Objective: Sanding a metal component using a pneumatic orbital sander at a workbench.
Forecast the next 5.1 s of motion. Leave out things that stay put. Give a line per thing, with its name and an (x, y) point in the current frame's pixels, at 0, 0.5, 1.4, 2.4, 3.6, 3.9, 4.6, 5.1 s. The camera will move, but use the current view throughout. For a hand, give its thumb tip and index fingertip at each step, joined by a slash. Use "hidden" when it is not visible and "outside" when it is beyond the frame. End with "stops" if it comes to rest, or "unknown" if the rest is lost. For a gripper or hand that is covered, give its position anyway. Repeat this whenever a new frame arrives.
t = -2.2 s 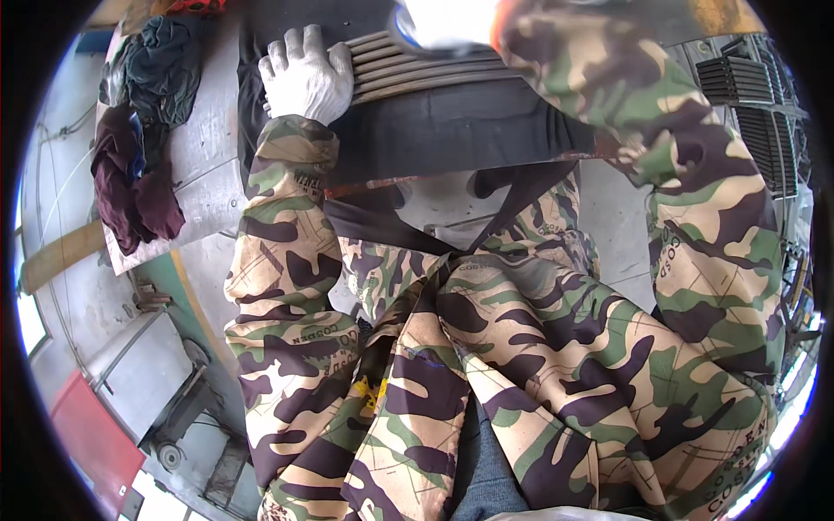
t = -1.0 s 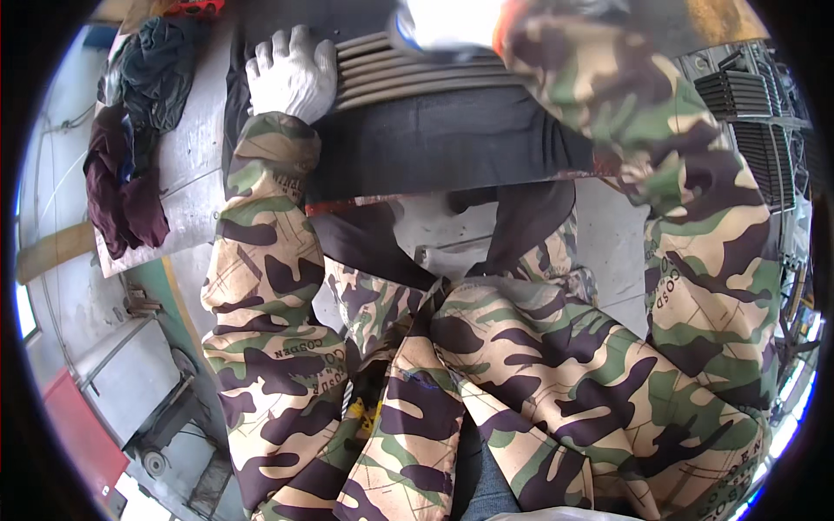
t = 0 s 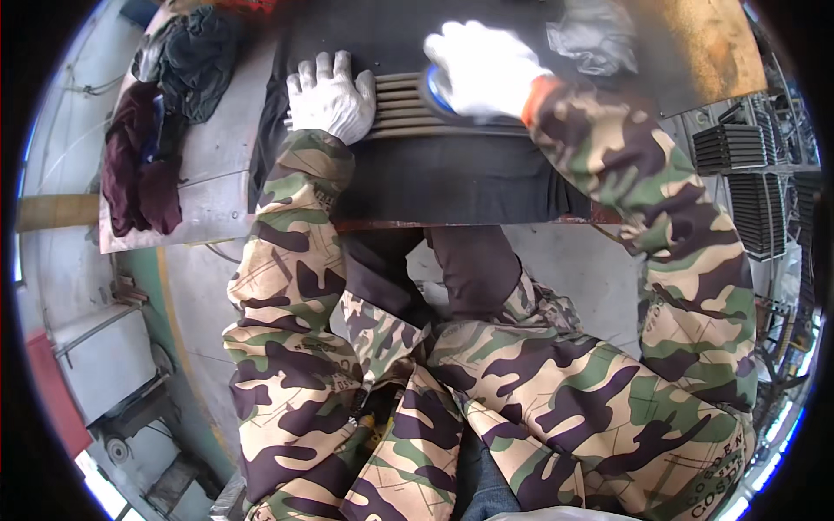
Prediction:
blue pneumatic orbital sander: (460, 91) (442, 69) (451, 106) (479, 100) (498, 106) (493, 108) (423, 115) (434, 123)
bunch of metal tubes: (420, 107) (411, 112) (391, 141) (407, 134) (403, 128) (403, 126) (393, 126) (400, 122)
left hand: (360, 74)/(339, 53) (357, 89)/(336, 68) (327, 119)/(316, 97) (354, 118)/(345, 90) (352, 97)/(334, 77) (354, 95)/(335, 75) (351, 91)/(332, 82) (358, 92)/(339, 76)
right hand: (443, 65)/(444, 49) (425, 49)/(430, 37) (437, 92)/(435, 76) (473, 83)/(479, 69) (491, 96)/(491, 81) (486, 99)/(485, 84) (417, 99)/(422, 86) (421, 103)/(421, 88)

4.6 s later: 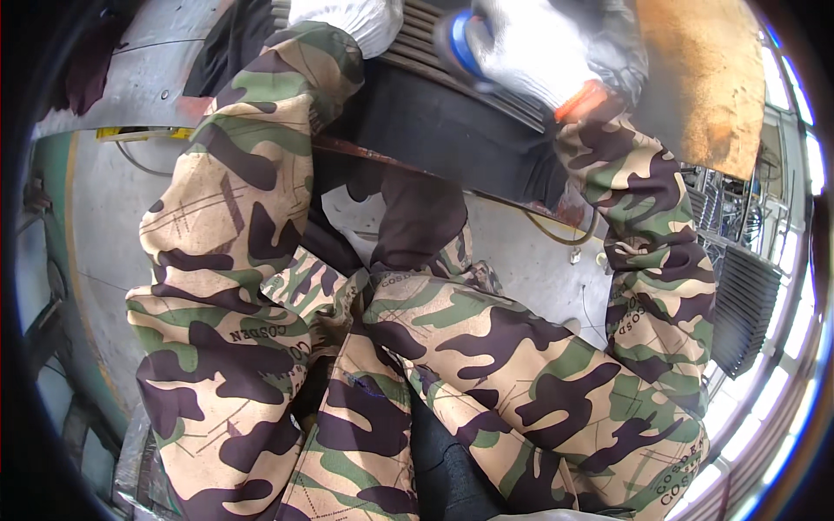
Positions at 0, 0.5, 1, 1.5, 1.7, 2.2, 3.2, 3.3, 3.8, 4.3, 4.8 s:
blue pneumatic orbital sander: (476, 48) (479, 62) (467, 60) (470, 40) (469, 70) (492, 50) (529, 75) (522, 88) (514, 60) (499, 31) (498, 29)
bunch of metal tubes: (417, 42) (426, 41) (421, 38) (426, 36) (423, 36) (426, 40) (420, 39) (423, 39) (423, 42) (425, 38) (436, 32)
right hand: (480, 30)/(494, 20) (479, 36)/(488, 22) (472, 24)/(485, 15) (480, 15)/(493, 8) (480, 36)/(492, 25) (502, 28)/(513, 17) (537, 57)/(551, 51) (532, 65)/(546, 57) (513, 43)/(521, 28) (501, 10)/(514, 1) outside

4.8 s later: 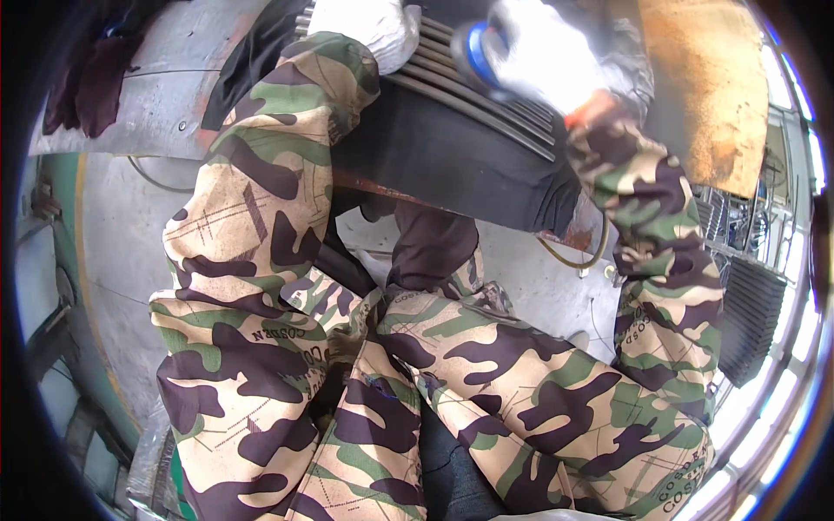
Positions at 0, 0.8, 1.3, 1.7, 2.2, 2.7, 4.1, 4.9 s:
blue pneumatic orbital sander: (491, 57) (478, 57) (477, 45) (484, 68) (529, 94) (506, 96) (473, 74) (469, 59)
bunch of metal tubes: (435, 64) (429, 66) (429, 75) (430, 83) (431, 83) (427, 82) (417, 75) (417, 71)
left hand: (411, 6)/outside (406, 4)/outside (404, 10)/outside (394, 26)/outside (378, 32)/(378, 17) (378, 32)/(379, 21) (382, 21)/outside (378, 10)/outside
right hand: (495, 27)/(507, 18) (480, 23)/(493, 12) (481, 17)/(494, 7) (492, 40)/(501, 29) (528, 77)/(541, 69) (504, 76)/(508, 61) (471, 51)/(483, 39) (468, 33)/(478, 21)

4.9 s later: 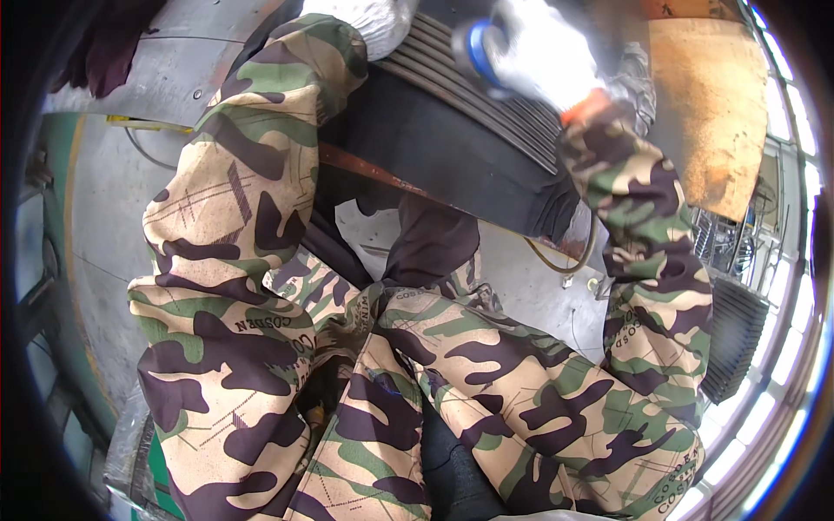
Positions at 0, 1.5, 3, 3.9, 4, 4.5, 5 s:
blue pneumatic orbital sander: (493, 55) (489, 63) (537, 92) (491, 98) (479, 89) (480, 69) (481, 75)
bunch of metal tubes: (437, 61) (428, 85) (441, 70) (432, 63) (427, 56) (432, 57) (436, 58)
left hand: outside (379, 15)/outside outside (409, 14)/outside (412, 1)/outside unknown
right hand: (495, 29)/(506, 19) (495, 39)/(499, 29) (552, 69)/(563, 64) (496, 74)/(509, 67) (487, 63)/(500, 56) (477, 48)/(486, 32) (479, 58)/(488, 39)

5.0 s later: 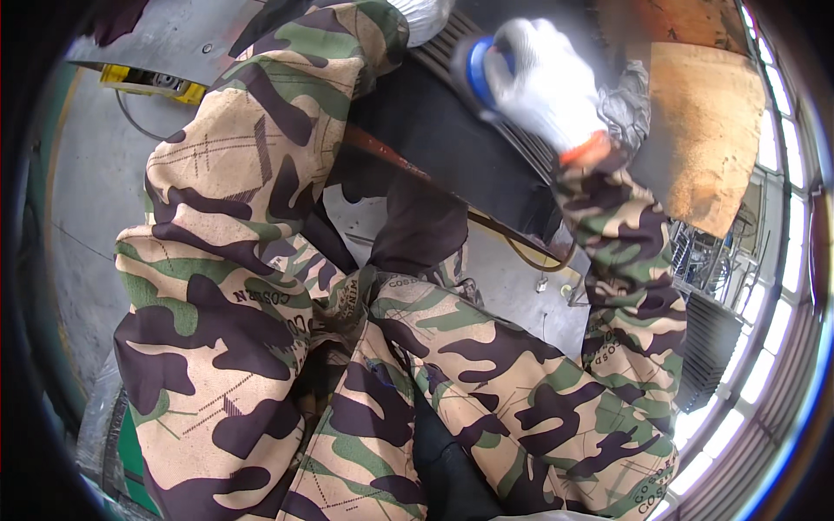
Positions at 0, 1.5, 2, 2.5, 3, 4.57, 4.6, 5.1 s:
blue pneumatic orbital sander: (494, 74) (494, 88) (539, 124) (496, 115) (482, 79) (492, 95) stops
bunch of metal tubes: (450, 52) (445, 57) (455, 65) (441, 69) (436, 58) (444, 63) (442, 62) (446, 55)
left hand: outside (433, 1)/outside outside (417, 16)/outside (423, 14)/outside (420, 6)/outside (418, 5)/outside outside
right hand: (495, 57)/(505, 40) (499, 65)/(510, 56) (536, 115)/(545, 104) (500, 97)/(506, 79) (486, 63)/(492, 45) (496, 82)/(498, 60) (494, 84)/(498, 64) (500, 78)/(514, 70)

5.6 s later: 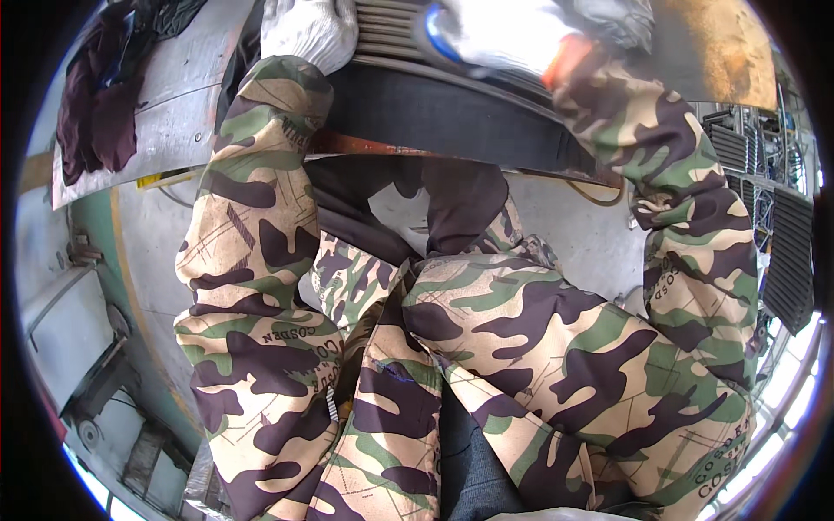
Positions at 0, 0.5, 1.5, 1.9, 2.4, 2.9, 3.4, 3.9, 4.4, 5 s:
blue pneumatic orbital sander: (453, 34) (519, 79) (434, 54) (416, 30) (436, 15) (429, 29) (430, 20) (418, 28) (418, 30) (460, 32)
bunch of metal tubes: (407, 39) (407, 44) (391, 44) (391, 58) (403, 58) (399, 58) (400, 60) (397, 60) (396, 61) (402, 57)
left hand: outside (333, 1)/outside outside (332, 15)/outside (337, 17)/outside (341, 13)/outside (340, 15)/outside (334, 21)/outside stops
right hand: (448, 12)/outside (518, 61)/(523, 46) (426, 23)/(435, 11) (410, 3)/outside outside (424, 3)/outside outside (417, 0)/outside (410, 5)/outside (452, 11)/outside

